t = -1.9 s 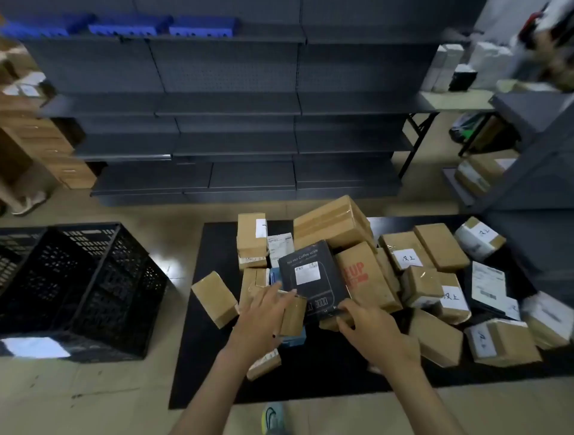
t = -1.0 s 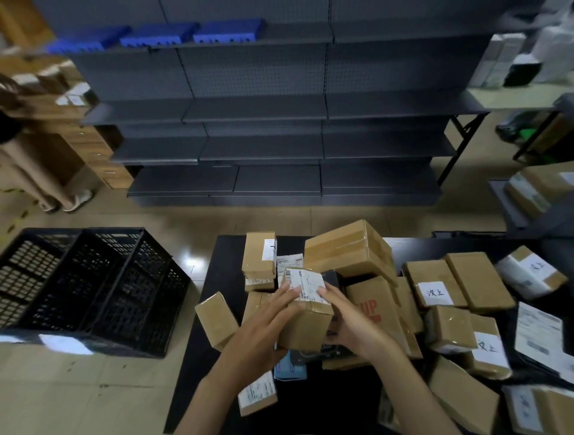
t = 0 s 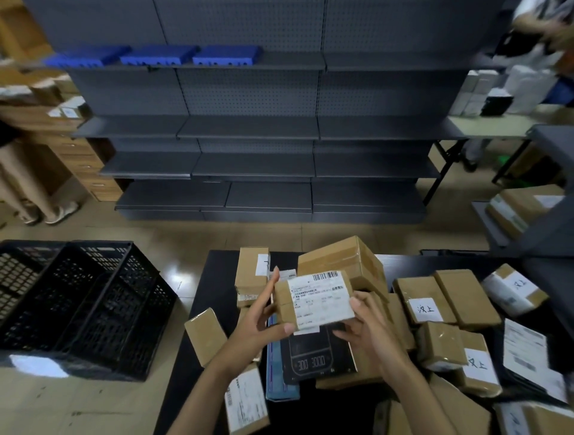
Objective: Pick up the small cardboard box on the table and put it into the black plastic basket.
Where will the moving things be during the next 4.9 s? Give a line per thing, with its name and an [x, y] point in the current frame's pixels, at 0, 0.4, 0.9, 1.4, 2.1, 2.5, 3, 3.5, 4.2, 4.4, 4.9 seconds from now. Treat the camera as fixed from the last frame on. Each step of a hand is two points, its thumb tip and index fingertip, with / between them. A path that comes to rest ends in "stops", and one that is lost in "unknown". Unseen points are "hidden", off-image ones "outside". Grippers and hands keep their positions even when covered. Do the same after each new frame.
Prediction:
small cardboard box with white label: [315, 300] [314, 299] [312, 310] [308, 314] [313, 327] [313, 329] [316, 312] [328, 315] [352, 359] [323, 366] [170, 408]
left hand: [297, 325]/[275, 271] [287, 307]/[276, 282] [285, 319]/[276, 294] [278, 310]/[274, 290] [284, 317]/[281, 300] [284, 319]/[280, 300] [290, 334]/[281, 294] [304, 336]/[291, 295] [334, 370]/[317, 336] [303, 376]/[286, 353] outside/[129, 419]
right hand: [349, 303]/[345, 302] [342, 307]/[345, 288] [340, 323]/[345, 293] [339, 331]/[343, 297] [348, 313]/[340, 314] [350, 316]/[343, 318] [348, 321]/[349, 296] [359, 324]/[360, 297] [389, 349]/[377, 348] [362, 361]/[356, 357] [253, 398]/[259, 374]

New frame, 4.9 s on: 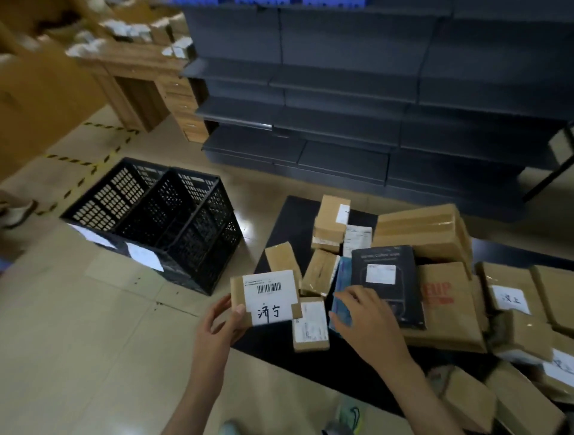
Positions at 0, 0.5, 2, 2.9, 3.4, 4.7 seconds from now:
small cardboard box with white label: [265, 299] [91, 322] [131, 178] [200, 201] [211, 204] [212, 205]
left hand: [240, 309]/[234, 297] [67, 340]/[75, 335] [121, 179]/[122, 180] [194, 201]/[193, 200] [204, 203]/[205, 202] [209, 214]/[204, 197]
right hand: [332, 314]/[338, 299] [181, 309]/[190, 294] [153, 187]/[159, 185] [204, 200]/[209, 195] stops

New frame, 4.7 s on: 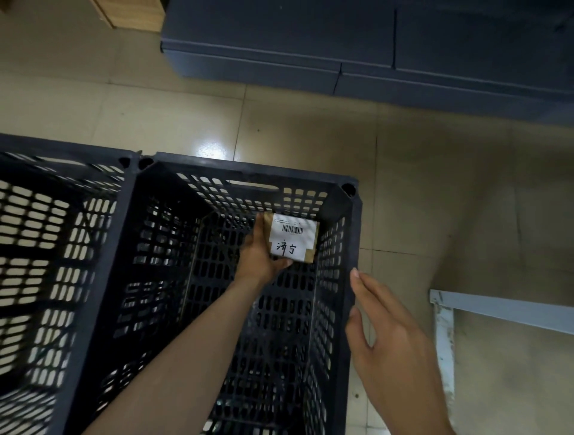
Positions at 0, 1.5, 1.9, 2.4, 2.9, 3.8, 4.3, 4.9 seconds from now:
small cardboard box with white label: [291, 238] [289, 256] [289, 256] [289, 256] [289, 256] hidden hidden hidden

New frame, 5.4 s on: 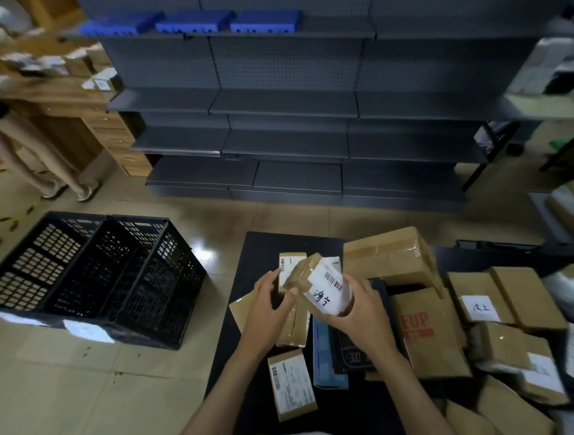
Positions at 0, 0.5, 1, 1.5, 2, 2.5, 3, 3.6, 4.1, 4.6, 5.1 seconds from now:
small cardboard box with white label: [317, 287] [319, 306] [314, 299] [317, 305] [320, 302] [318, 300] [318, 302] [317, 302] [314, 307] [315, 309] [302, 327]
left hand: [297, 289]/[284, 266] [300, 293]/[295, 286] [291, 294]/[285, 276] [294, 310]/[290, 280] [293, 331]/[288, 286] [290, 328]/[284, 283] [290, 327]/[285, 284] [291, 320]/[286, 279] [287, 309]/[284, 278] [284, 303]/[287, 289] [271, 326]/[269, 303]
right hand: [318, 314]/[340, 274] [326, 333]/[334, 284] [341, 296]/[339, 286] [339, 330]/[346, 284] [344, 336]/[350, 280] [341, 335]/[349, 279] [341, 337]/[349, 281] [337, 339]/[347, 284] [338, 314]/[339, 295] [342, 304]/[336, 308] [327, 325]/[326, 311]

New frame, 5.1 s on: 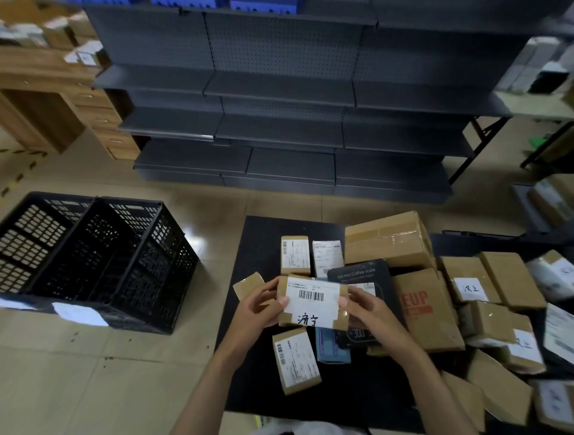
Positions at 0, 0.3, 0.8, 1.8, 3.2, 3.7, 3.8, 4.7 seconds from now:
small cardboard box with white label: [312, 303] [286, 317] [208, 386] outside [100, 224] [121, 226] [125, 226] [132, 230]
left hand: [286, 300]/[281, 280] [260, 317]/[252, 301] [173, 407]/[162, 399] outside [88, 222]/[87, 228] [114, 222]/[111, 224] [116, 223]/[115, 224] [142, 236]/[129, 226]
right hand: [339, 300]/[336, 288] [333, 324]/[337, 303] [278, 356]/[278, 334] [52, 348]/[62, 329] [107, 231]/[121, 233] [132, 236]/[141, 231] [131, 234]/[141, 230] [125, 238]/[134, 226]

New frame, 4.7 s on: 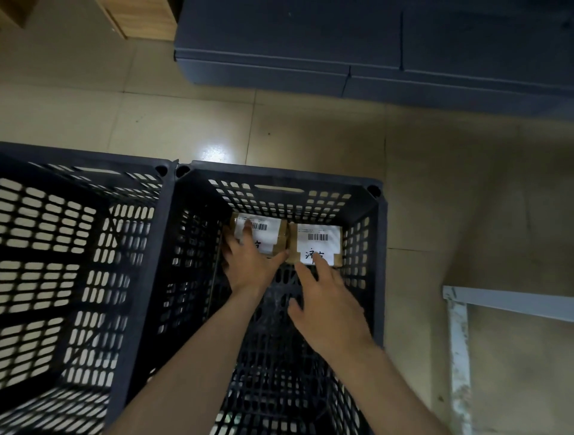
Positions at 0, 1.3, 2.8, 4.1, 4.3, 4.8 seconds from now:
left hand: [290, 251]/[246, 221] [278, 242]/[236, 214] [257, 334]/[240, 278] unknown
right hand: [291, 294]/[298, 251] [284, 297]/[291, 252] [337, 366]/[346, 296] unknown

